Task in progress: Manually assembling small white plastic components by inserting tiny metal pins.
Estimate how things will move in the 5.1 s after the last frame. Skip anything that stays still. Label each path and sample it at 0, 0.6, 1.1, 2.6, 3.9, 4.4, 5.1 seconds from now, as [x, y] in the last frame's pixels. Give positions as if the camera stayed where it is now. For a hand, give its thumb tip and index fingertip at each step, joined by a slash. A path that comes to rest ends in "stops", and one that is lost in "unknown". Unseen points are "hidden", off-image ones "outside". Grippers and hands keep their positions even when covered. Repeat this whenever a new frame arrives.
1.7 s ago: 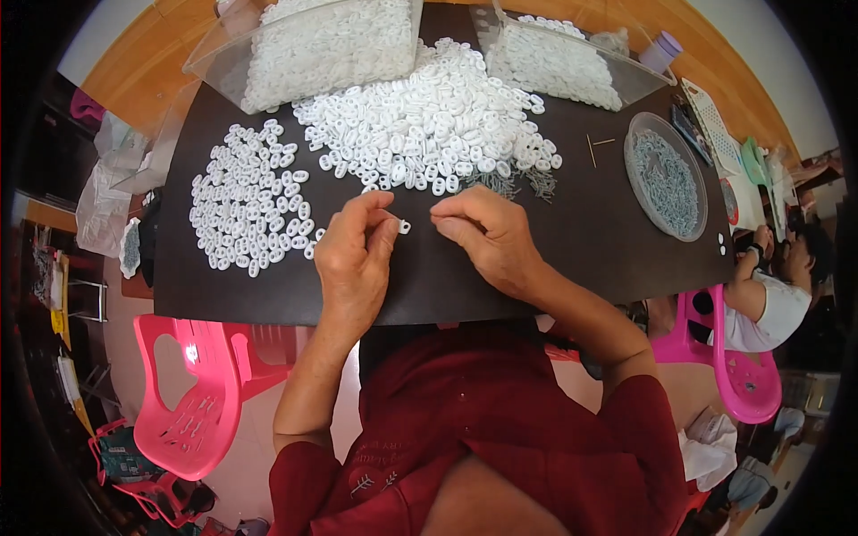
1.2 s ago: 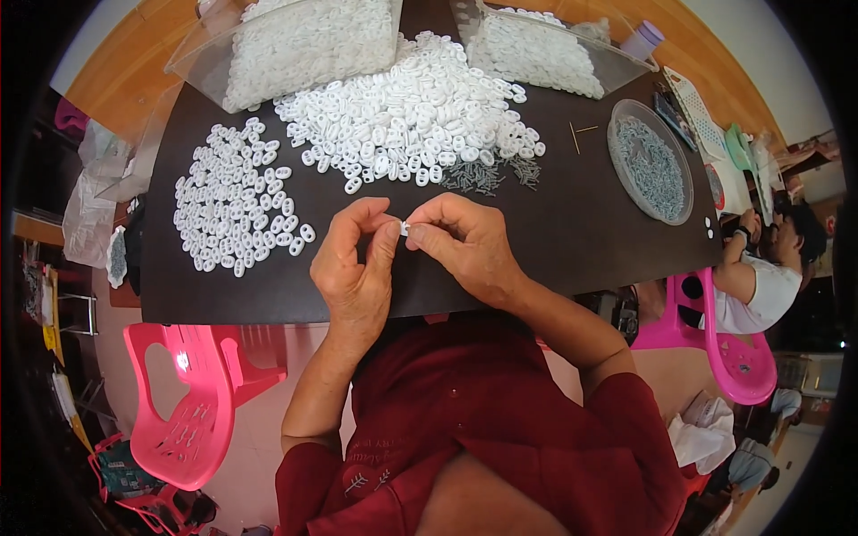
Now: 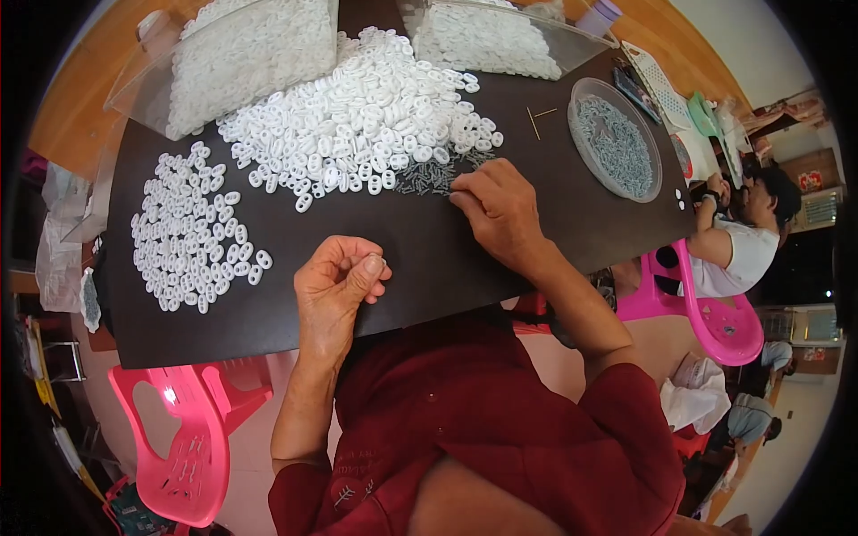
small gray metal pin: hidden hidden [406, 220] [378, 223] [372, 239] [373, 243] [367, 246]
left hand: [378, 256]/[377, 254] [381, 255]/[380, 252] [386, 239]/[387, 226] [368, 225]/[367, 219] [366, 241]/[362, 225] [365, 247]/[366, 240] [369, 252]/[365, 247]
right hand: [462, 194]/[463, 184] [452, 203]/[451, 198] [416, 221]/[420, 219] [390, 220]/[394, 220] [384, 243]/[385, 236] [384, 246]/[385, 238] [380, 249]/[380, 248]

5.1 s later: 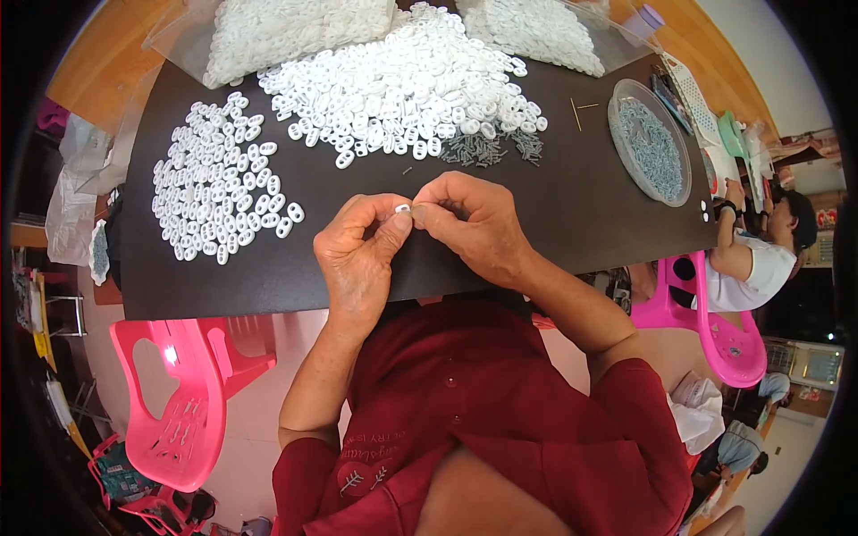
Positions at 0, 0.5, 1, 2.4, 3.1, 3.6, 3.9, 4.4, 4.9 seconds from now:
white oval plastic piece: [402, 209] [394, 205] [399, 207] [360, 208] [387, 205] [383, 209] [385, 211] [385, 209] [392, 210]
white oval plastic piece: hidden hidden hidden [389, 175] [410, 185] [405, 188] [402, 191] [397, 192] [399, 202]
small gray metal pin: [407, 208] [402, 209] hidden [372, 203] [396, 197] [391, 200] [393, 204] [393, 204] hidden
left hand: [409, 214]/[406, 209] [396, 208]/[396, 200] [400, 212]/[402, 202] [362, 212]/[363, 198] [387, 209]/[384, 189] [386, 212]/[383, 195] [389, 215]/[384, 198] [391, 214]/[389, 200] [399, 215]/[388, 183]
right hand: [420, 212]/[419, 212] [417, 206]/[411, 203] [415, 206]/[414, 205] [397, 183]/[392, 164] [416, 184]/[406, 176] [415, 186]/[407, 174] [411, 189]/[404, 180] [410, 190]/[402, 182] [415, 198]/[406, 189]

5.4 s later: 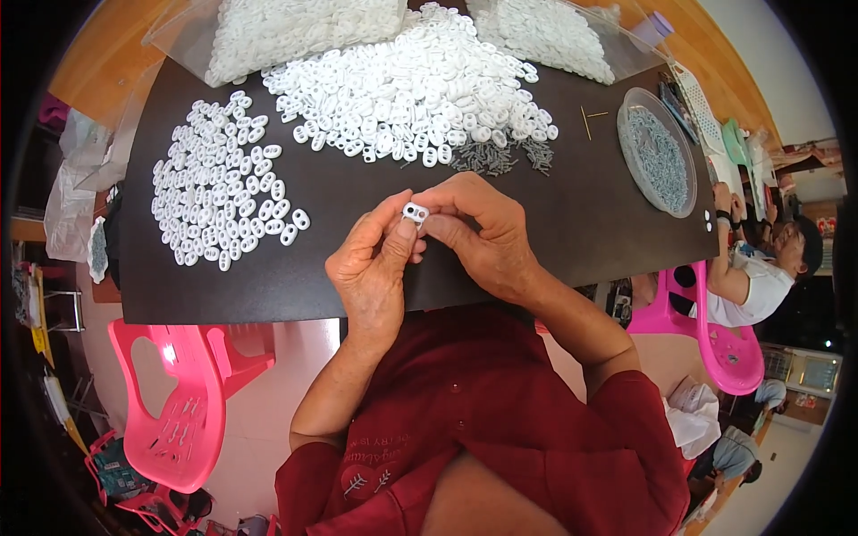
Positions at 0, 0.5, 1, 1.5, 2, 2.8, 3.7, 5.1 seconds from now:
white oval plastic piece: [416, 212] [417, 211] [421, 210] [422, 214] [416, 220] [407, 223] [415, 230] hidden
left hand: [410, 222]/[407, 195] [402, 216]/[404, 195] [405, 215]/[407, 194] [408, 222]/[409, 198] [398, 227]/[403, 208] [391, 234]/[393, 208] [396, 231]/[401, 215] [387, 201]/[387, 191]
right hand: [430, 223]/[421, 205] [421, 231]/[418, 198] [423, 228]/[426, 194] [419, 236]/[427, 203] [411, 241]/[423, 210] [410, 243]/[417, 215] [415, 237]/[423, 218] [464, 178]/[462, 173]

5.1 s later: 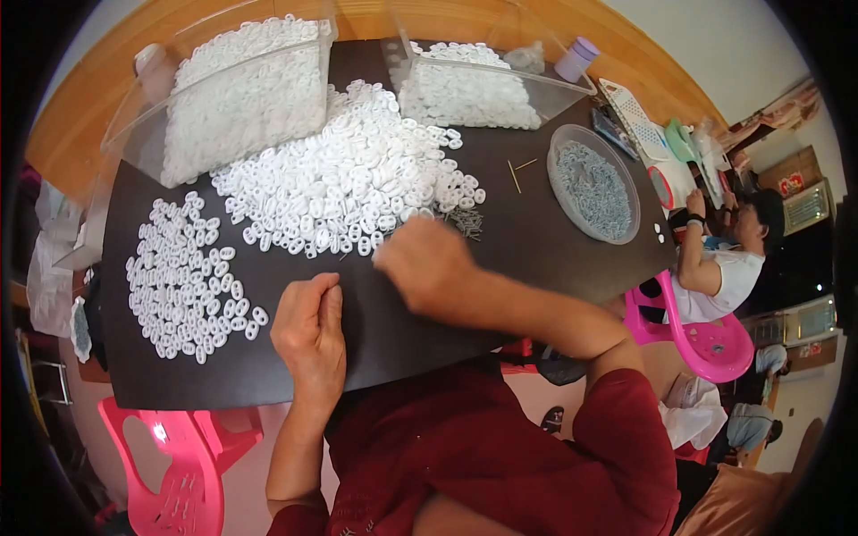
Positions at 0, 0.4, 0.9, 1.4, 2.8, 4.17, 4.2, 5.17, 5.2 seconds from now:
white oval plastic piece: hidden hidden hidden hidden [338, 274] [349, 297] [349, 297] [344, 291] [344, 291]
small gray metal pin: hidden hidden hidden hidden [388, 265] [360, 298] [359, 298] [354, 290] [354, 290]
left hand: [333, 285]/[332, 276] [351, 263]/[343, 260] [352, 252]/[344, 251] [367, 270]/[369, 282] [335, 279]/[336, 266] [349, 295]/[353, 294] stops
right hand: [401, 254]/[397, 250] [509, 52]/[508, 39] [396, 220]/[395, 212] [378, 279]/[371, 271] [401, 263]/[397, 261] [368, 295]/[365, 292] [368, 295]/[365, 292] [364, 287]/[362, 288] [364, 287]/[362, 288]

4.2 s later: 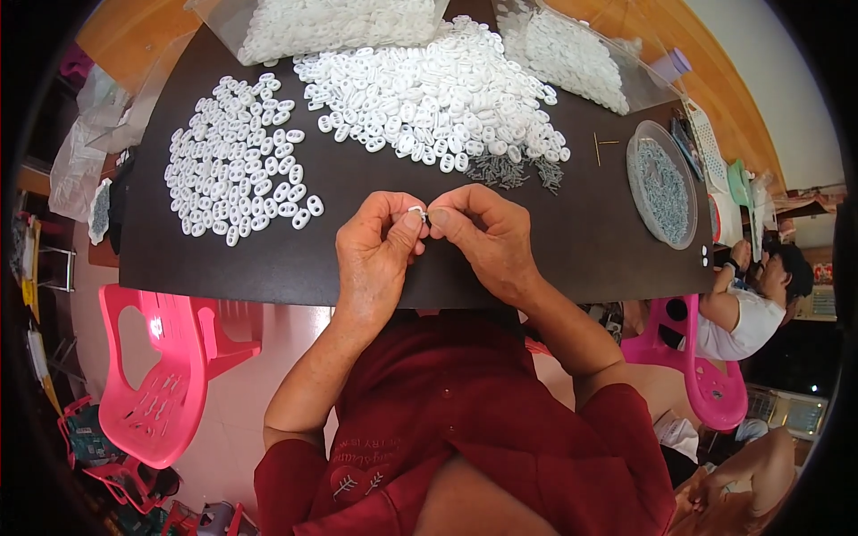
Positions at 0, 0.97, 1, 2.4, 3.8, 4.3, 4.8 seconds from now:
white oval plastic piece: [417, 213] [413, 206] [413, 206] [411, 212] hidden [394, 202] [397, 202]
small gray metal pin: [428, 217] [423, 209] [422, 209] hidden hidden [405, 198] [407, 198]
white oval plastic piece: hidden hidden hidden hidden [417, 175] [423, 189] [429, 193]
right hand: [438, 216]/[434, 213] [435, 207]/[430, 209] [435, 208]/[431, 210] [426, 208]/[427, 212] [423, 178]/[427, 168] [428, 202]/[424, 181] [429, 215]/[422, 200]

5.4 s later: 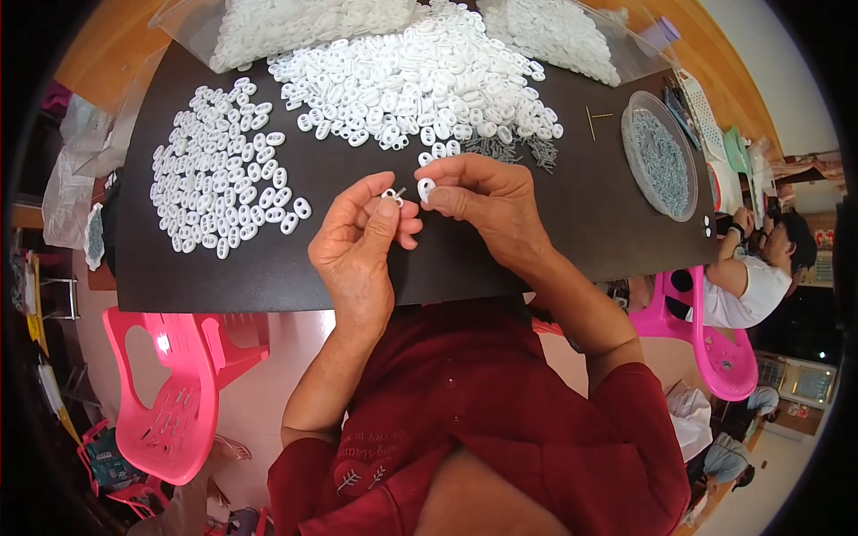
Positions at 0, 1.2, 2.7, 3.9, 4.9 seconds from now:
white oval plastic piece: [391, 197] [403, 203] [409, 214] [403, 215] [410, 220]
white oval plastic piece: [426, 189] [411, 193] [406, 202] [400, 206] [407, 214]
left hand: [387, 196]/[390, 184] [407, 204]/[400, 177] [399, 211]/[394, 183] [388, 212]/[386, 193] [389, 218]/[396, 207]
right hand: [435, 195]/[423, 170] [428, 198]/[417, 186] [416, 225]/[408, 189] [408, 226]/[405, 190] [408, 228]/[417, 202]

